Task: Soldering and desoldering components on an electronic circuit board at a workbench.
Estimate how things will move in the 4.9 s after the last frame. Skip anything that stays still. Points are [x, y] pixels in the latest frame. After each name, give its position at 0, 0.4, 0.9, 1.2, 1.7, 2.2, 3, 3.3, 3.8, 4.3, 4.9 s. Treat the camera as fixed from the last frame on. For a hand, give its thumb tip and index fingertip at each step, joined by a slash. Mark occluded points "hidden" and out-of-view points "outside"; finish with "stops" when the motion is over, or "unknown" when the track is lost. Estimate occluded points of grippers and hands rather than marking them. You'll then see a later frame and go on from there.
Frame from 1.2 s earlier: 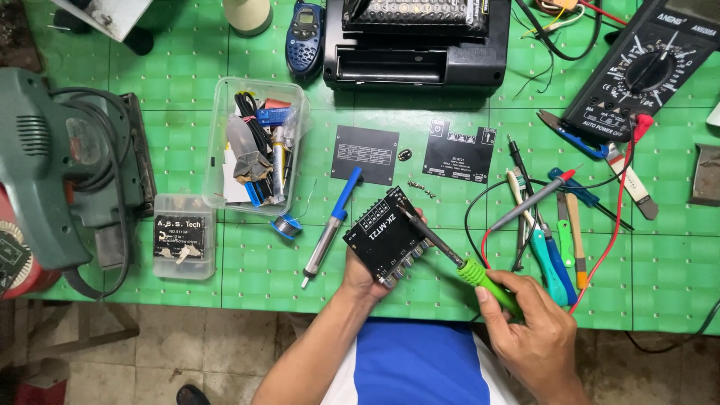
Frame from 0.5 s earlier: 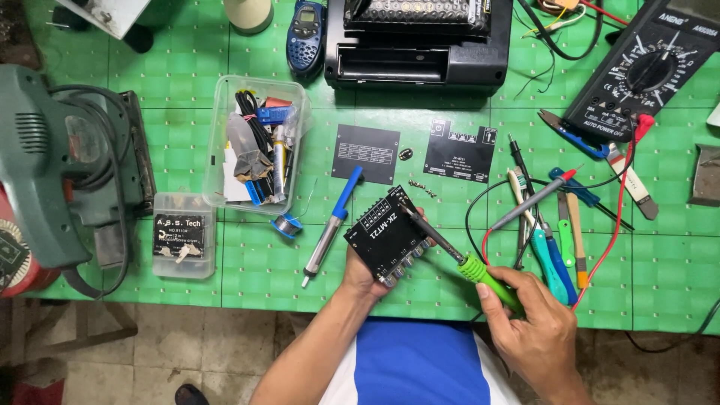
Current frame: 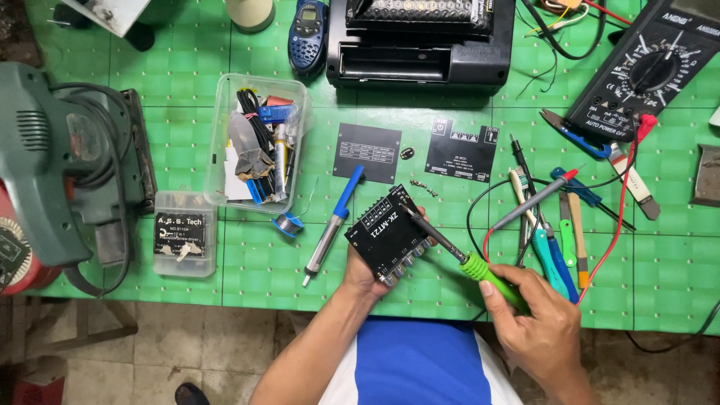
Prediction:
black ZK-MT21 amplifier circuit board: [389, 236] [390, 236] [391, 236] [391, 236] [391, 238] [395, 242] [397, 245] stops
green-handled soldering iron: [474, 267] [477, 264] [478, 263] [480, 262] [487, 257] [515, 238] [526, 228] [527, 228] [525, 231] [521, 237] [524, 239]
left hand: [379, 218]/[410, 202] [381, 219]/[410, 204] [382, 220]/[411, 205] [384, 221]/[411, 205] [384, 221]/[411, 208] [397, 226]/[419, 217] [403, 225]/[418, 215] [399, 224]/[418, 214] [399, 222]/[420, 217] [401, 224]/[416, 214] [402, 224]/[410, 213]
right hand: [486, 286]/[495, 270] [490, 282]/[496, 264] [491, 281]/[497, 265] [492, 281]/[498, 265] [501, 278]/[506, 259] [533, 256]/[534, 237] [550, 243]/[548, 224] [552, 241]/[547, 223] [548, 244]/[544, 226] [542, 250]/[541, 235] [548, 256]/[545, 236]

